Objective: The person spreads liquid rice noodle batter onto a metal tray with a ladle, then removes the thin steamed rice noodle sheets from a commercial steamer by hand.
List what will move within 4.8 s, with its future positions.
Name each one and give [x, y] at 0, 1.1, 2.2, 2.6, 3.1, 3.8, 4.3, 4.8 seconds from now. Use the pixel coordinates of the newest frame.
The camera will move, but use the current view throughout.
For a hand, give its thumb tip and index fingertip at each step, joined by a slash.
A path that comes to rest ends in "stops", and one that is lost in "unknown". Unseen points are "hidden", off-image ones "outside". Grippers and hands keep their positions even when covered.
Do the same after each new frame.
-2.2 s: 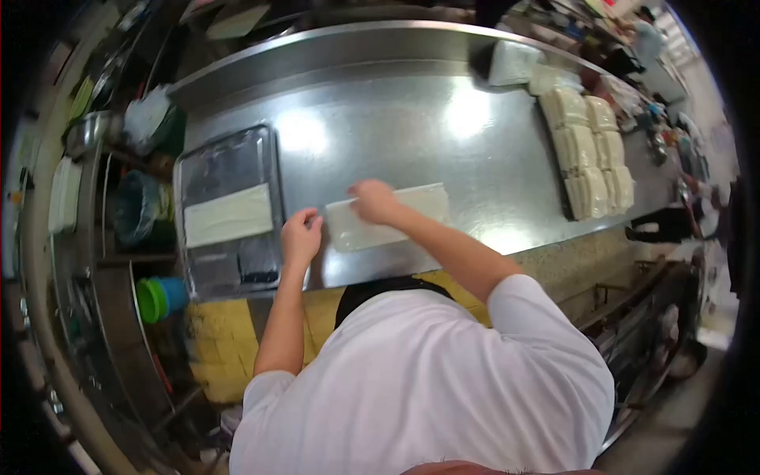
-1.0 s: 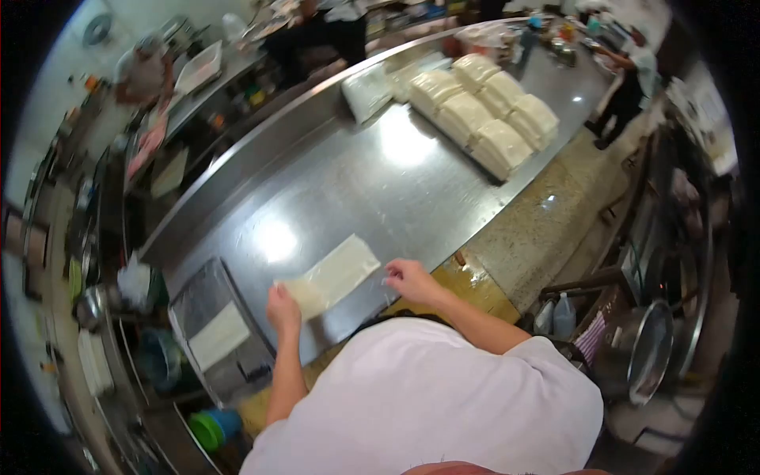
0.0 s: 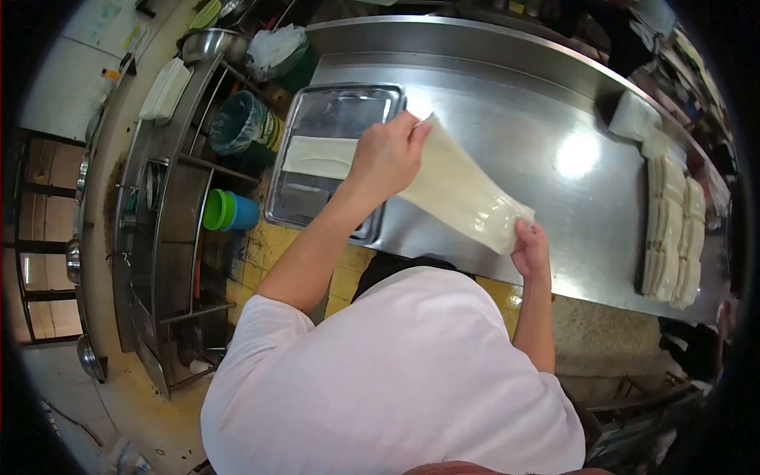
folded rice noodle sheet: [463, 192] [329, 158] stops
left hand: [427, 127]/[417, 132] [288, 137]/[289, 142] [342, 193]/[351, 174] [349, 219]/[358, 204] [389, 371]/[401, 367] [392, 431]/[405, 431] [449, 399]/[457, 393] [528, 382]/[516, 400]
right hand: [519, 221]/[511, 210] [361, 150]/[363, 149] [396, 208]/[413, 199] [414, 260]/[432, 252] [419, 411]/[430, 410] [296, 443]/[293, 441] [406, 463]/[408, 453] [486, 393]/[510, 403]

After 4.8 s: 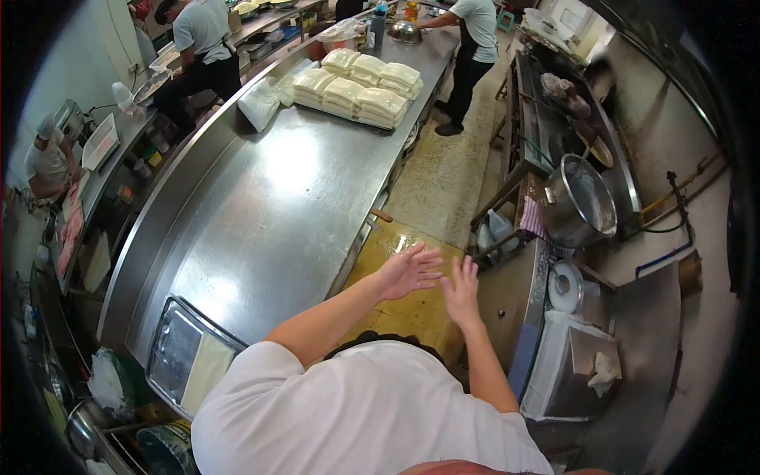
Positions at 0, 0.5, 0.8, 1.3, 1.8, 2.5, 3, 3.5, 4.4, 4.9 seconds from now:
long metal ladle with wooden handle: [581, 164] [581, 164] [581, 164] [581, 164] [581, 164] [579, 171] [595, 204] [591, 213] [590, 217] [597, 218]
left hand: [420, 241]/[443, 252] [433, 256]/[422, 248] [456, 225]/[444, 218] [477, 192]/[471, 190] [457, 180]/[450, 183] [448, 179]/[437, 177] [391, 152]/[375, 148] [384, 169]/[370, 156] stops
right hand: [439, 282]/[453, 258] [533, 276]/[545, 271] [544, 238]/[553, 230] [490, 192]/[494, 174] [573, 141]/[579, 130] [594, 133]/[593, 129] [607, 190]/[617, 180] [594, 201]/[602, 194] [595, 205]/[600, 204] [591, 223]/[593, 224]

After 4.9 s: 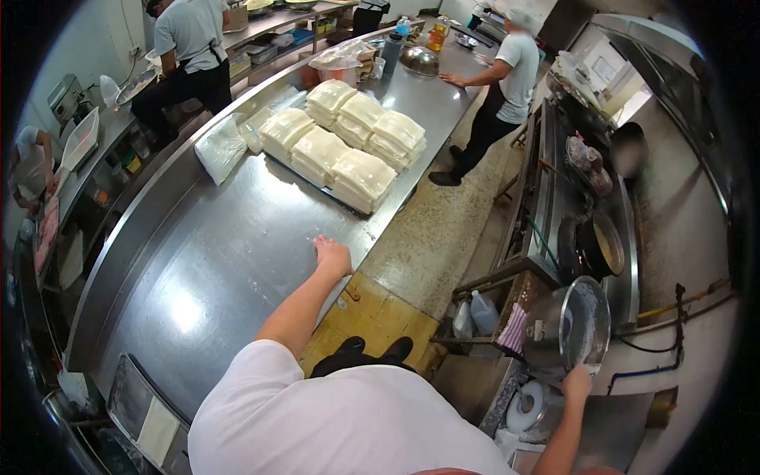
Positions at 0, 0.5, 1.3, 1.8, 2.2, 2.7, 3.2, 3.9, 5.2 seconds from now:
long metal ladle with wooden handle: [584, 354] [585, 345] [577, 368] [586, 353] [588, 343] [579, 350] [575, 355] [585, 349] [579, 355]
right hand: [573, 376]/[575, 375] [573, 363]/[580, 362] [584, 375]/[588, 375] [578, 371]/[584, 370] [573, 365]/[582, 361] [575, 360]/[583, 360] [581, 363]/[586, 361] [576, 368]/[582, 366] [587, 366]/[590, 364]

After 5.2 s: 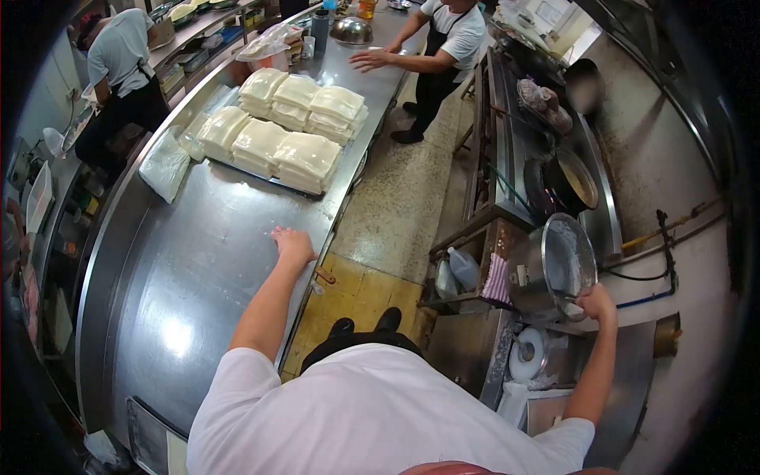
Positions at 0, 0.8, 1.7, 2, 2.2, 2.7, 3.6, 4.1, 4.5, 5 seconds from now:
left hand: [315, 258]/[297, 237] [425, 283]/[421, 271] [555, 291]/[547, 279] stops
right hand: [579, 307]/[583, 304] [584, 310]/[588, 307] [593, 324]/[593, 323] [583, 322]/[585, 319] [589, 325]/[591, 321] [584, 324]/[586, 322] [581, 321]/[580, 321] [580, 322]/[580, 322] [577, 317]/[578, 313] [575, 316]/[576, 309]

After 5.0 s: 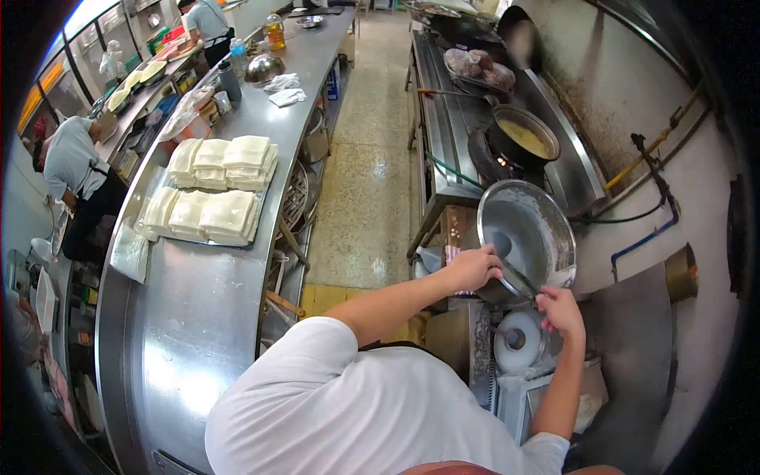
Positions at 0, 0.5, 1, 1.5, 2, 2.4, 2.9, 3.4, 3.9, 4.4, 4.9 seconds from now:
long metal ladle with wooden handle: [520, 275] [529, 288] stops
peaked steel steamer lid: [566, 401] [566, 401] [566, 401] [566, 401] [566, 401] [557, 408] [607, 422] [595, 416] [213, 309] [210, 314] [201, 306]
crumpled cream rag: [587, 411] [587, 411] [587, 411] [587, 411] [587, 411] [584, 409] [631, 429] [622, 437] [194, 322] [186, 314] [179, 303]
left hand: [499, 274]/[498, 269] [501, 271]/[504, 266] [490, 270]/[497, 265] [497, 425]/[507, 424] [501, 445]/[511, 444] [432, 423]/[443, 418] [414, 415]/[425, 412] [317, 405]/[321, 400] [224, 418]/[219, 413] [223, 436]/[215, 430] [221, 421]/[212, 415]
right hand: [539, 301]/[542, 290] [457, 374]/[465, 366] [509, 445]/[511, 443] outside [588, 427]/[580, 432] [586, 412]/[584, 417] [629, 436]/[628, 442] [611, 469]/[631, 456] [210, 320]/[221, 310] [190, 306]/[194, 295] [183, 296]/[188, 282]

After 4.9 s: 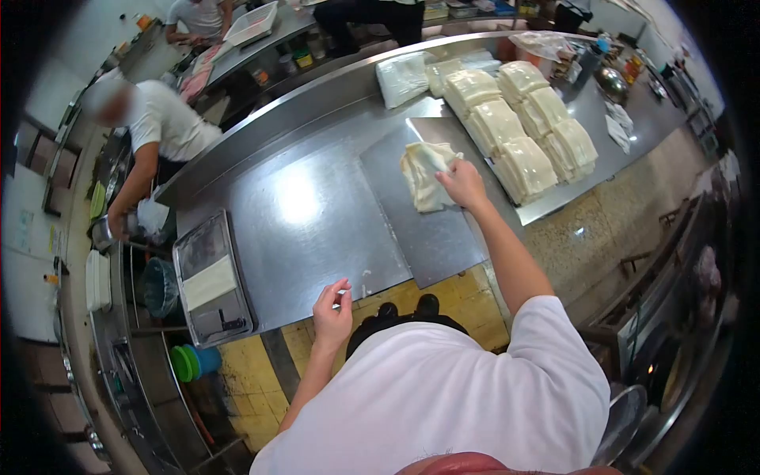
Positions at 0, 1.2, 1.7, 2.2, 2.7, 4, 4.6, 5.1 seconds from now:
peaked steel steamer lid: [437, 196] [422, 233] [422, 233] [422, 233] [422, 233] [422, 233] hidden hidden
crumpled cream rag: [429, 175] [427, 191] [427, 191] [427, 191] [427, 191] [427, 191] hidden hidden
left hand: [346, 293]/[345, 280] [385, 443]/[392, 445] outside outside outside outside outside outside
right hand: [440, 176]/[453, 171] [375, 456]/[386, 461] outside outside outside outside outside outside

